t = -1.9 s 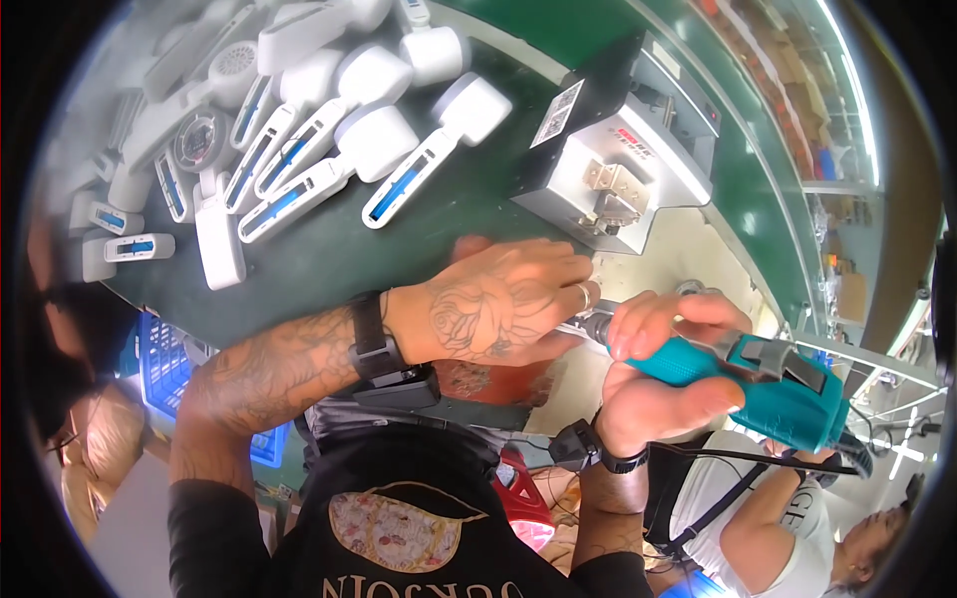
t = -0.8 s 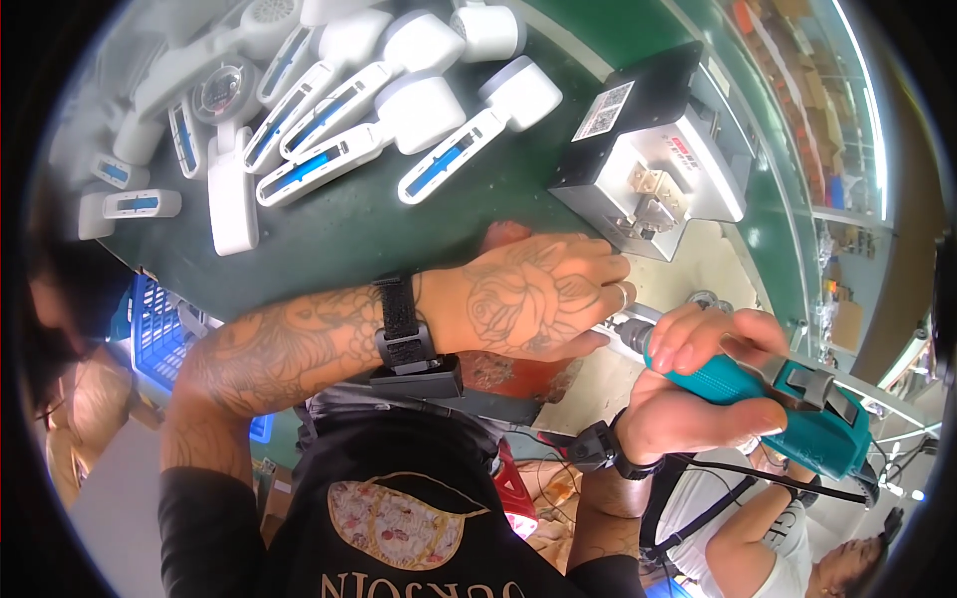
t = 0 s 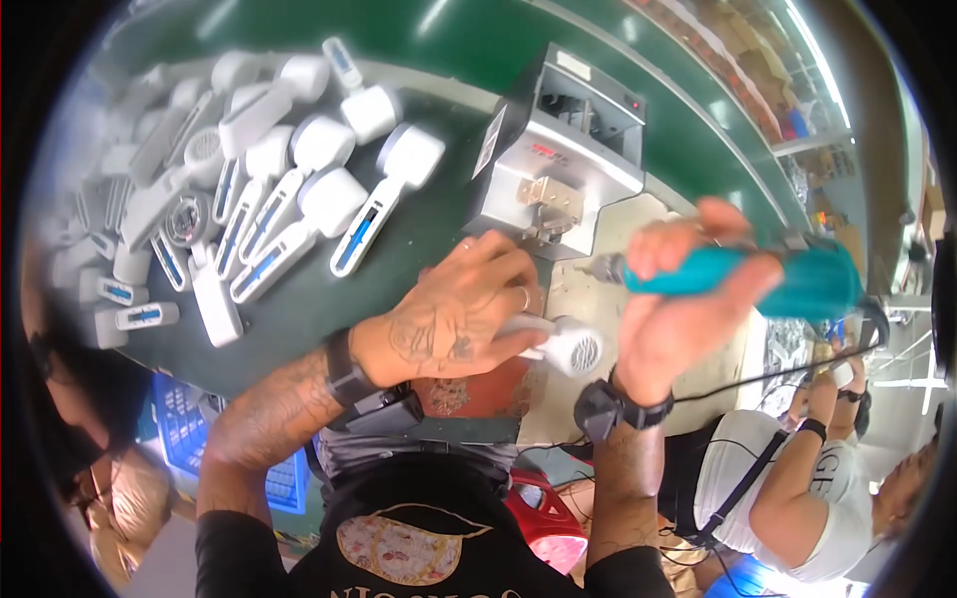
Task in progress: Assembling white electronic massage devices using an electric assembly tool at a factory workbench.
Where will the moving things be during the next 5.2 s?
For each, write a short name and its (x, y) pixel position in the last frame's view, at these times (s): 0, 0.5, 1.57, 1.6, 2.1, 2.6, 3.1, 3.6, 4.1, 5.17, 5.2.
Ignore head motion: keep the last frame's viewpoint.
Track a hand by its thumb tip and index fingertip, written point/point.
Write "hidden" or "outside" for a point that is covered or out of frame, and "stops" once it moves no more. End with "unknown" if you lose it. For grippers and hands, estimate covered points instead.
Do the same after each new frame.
teal electric screwdriver: (736, 277) (693, 199) (712, 310) (708, 309) (682, 294) (702, 215) (717, 329) (678, 346) (667, 329) (689, 457) (688, 455)
white handheld massage device: (547, 339) (543, 317) (546, 321) (544, 320) (539, 318) (540, 318) (541, 318) (539, 320) (527, 319) hidden hidden
left hand: (530, 342)/(531, 313) (529, 335)/(538, 295) (526, 338)/(540, 295) (525, 339)/(538, 295) (525, 339)/(537, 297) (517, 334)/(533, 298) (512, 329)/(536, 293) (510, 333)/(538, 297) (516, 341)/(536, 304) (170, 55)/(168, 31) (238, 75)/(238, 46)
right hand: (789, 286)/(701, 202) (654, 165)/(611, 156) (741, 330)/(658, 266) (735, 329)/(653, 264) (680, 290)/(620, 265) (698, 187)/(636, 168) (725, 330)/(654, 264) (680, 357)/(632, 303) (673, 337)/(627, 304) (688, 491)/(661, 422) (685, 488)/(657, 418)

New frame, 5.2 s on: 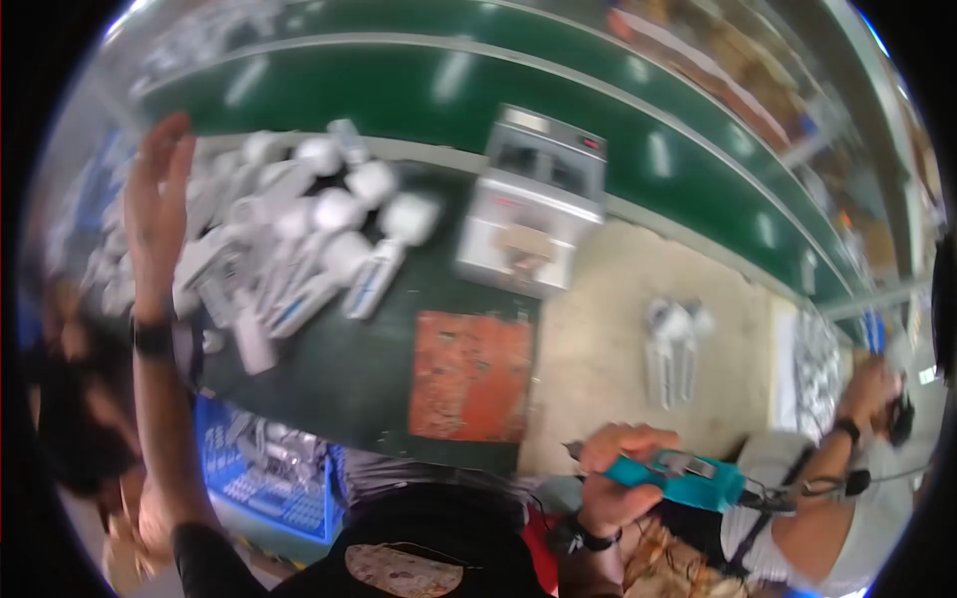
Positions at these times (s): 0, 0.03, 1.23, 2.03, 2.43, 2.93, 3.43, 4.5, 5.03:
teal electric screwdriver: (670, 477) (668, 474) (691, 382) (609, 217) (640, 325) (629, 321) (629, 231) (645, 374) (660, 391)
white handheld massage device: (662, 344) (662, 344) (532, 349) (520, 355) (521, 357) (520, 354) (516, 354) (528, 351) (500, 388)
left hand: (200, 142)/(195, 120) (254, 164)/(252, 140) (510, 364)/(529, 340) (509, 377)/(526, 334) (509, 378)/(523, 337) (512, 375)/(518, 337) (501, 371)/(520, 333) (501, 370)/(518, 332) (487, 403)/(504, 380)
right hand: (666, 511)/(643, 444) (661, 508)/(638, 441) (693, 386)/(661, 346) (574, 204)/(553, 205) (624, 323)/(591, 284) (603, 314)/(582, 303) (597, 207)/(575, 204) (592, 367)/(582, 344) (615, 401)/(576, 378)

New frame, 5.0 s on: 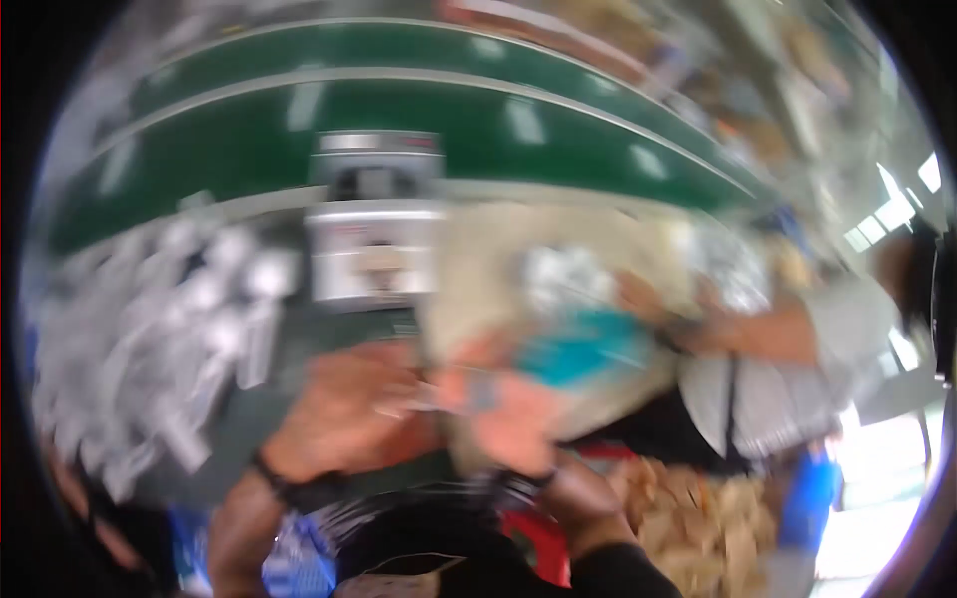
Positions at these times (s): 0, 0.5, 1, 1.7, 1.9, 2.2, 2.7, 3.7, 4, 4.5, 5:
teal electric screwdriver: (568, 356) (543, 435) (619, 442) (618, 448) (600, 399) (598, 372) (490, 218) (506, 302) (503, 299) (476, 209) (517, 329)
white handheld massage device: (419, 398) (42, 347) hidden hidden hidden hidden hidden hidden hidden hidden hidden
white handheld massage device: (547, 281) (547, 281) (547, 281) (547, 283) (545, 325) (464, 358) (433, 370) (425, 366) stops
left hand: (414, 415)/(421, 389) (51, 353)/(47, 341) (157, 308)/(152, 272) (548, 302)/(521, 287) (528, 342)/(520, 322) (443, 376)/(443, 357) (426, 390)/(424, 353) (428, 388)/(424, 348) (427, 384)/(422, 346) (422, 384)/(423, 344) (417, 384)/(423, 342)
right hand: (525, 379)/(482, 368) (633, 433)/(577, 393) (608, 472)/(562, 420) (587, 471)/(562, 419) (573, 407)/(553, 375) (586, 386)/(555, 347) (449, 204)/(434, 200) (478, 306)/(458, 291) (470, 301)/(457, 298) (440, 194)/(424, 201) (507, 327)/(471, 296)

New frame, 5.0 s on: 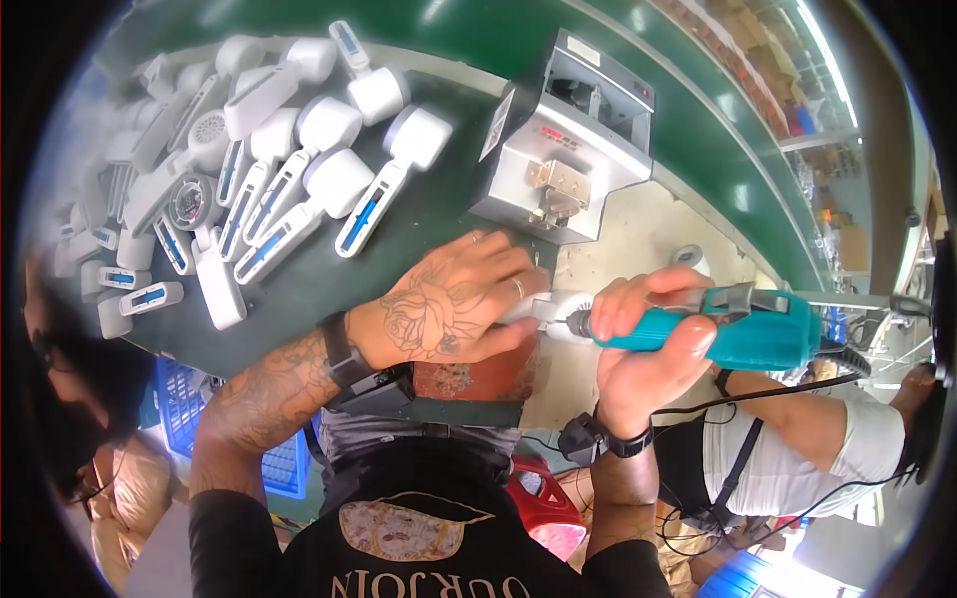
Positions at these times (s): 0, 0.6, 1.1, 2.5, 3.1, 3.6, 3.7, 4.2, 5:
teal electric screwdriver: (703, 330) (678, 334) (728, 399) (689, 449) (686, 428) (695, 399) (707, 408) (736, 369) (689, 180)
white handheld massage device: (544, 308) (546, 310) (567, 378) hidden hidden hidden hidden hidden hidden
white handheld massage device: (688, 265) (688, 265) (688, 265) (688, 265) (674, 280) (572, 320) (569, 327) (558, 329) (543, 305)
left hand: (517, 326)/(543, 284) (513, 324)/(543, 284) (505, 357)/(524, 338) (620, 330)/(616, 294) (665, 296)/(651, 273) (536, 331)/(553, 306) (536, 335)/(549, 309) (536, 340)/(542, 310) (525, 327)/(548, 285)
right hand: (714, 329)/(651, 270) (667, 332)/(623, 299) (759, 413)/(713, 354) (674, 471)/(646, 409) (672, 435)/(652, 384) (688, 408)/(652, 350) (707, 422)/(661, 352) (768, 399)/(701, 294) (660, 147)/(617, 143)

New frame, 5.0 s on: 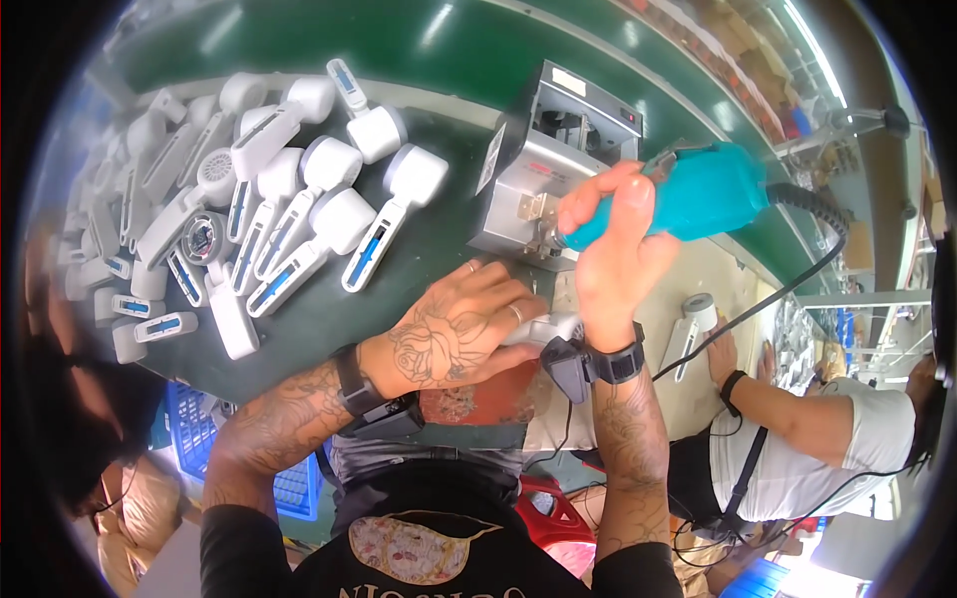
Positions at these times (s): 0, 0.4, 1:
teal electric screwdriver: (668, 202) (698, 306) (679, 309)
right hand: (637, 173)/(599, 171) (688, 300)/(638, 256) (671, 309)/(626, 271)

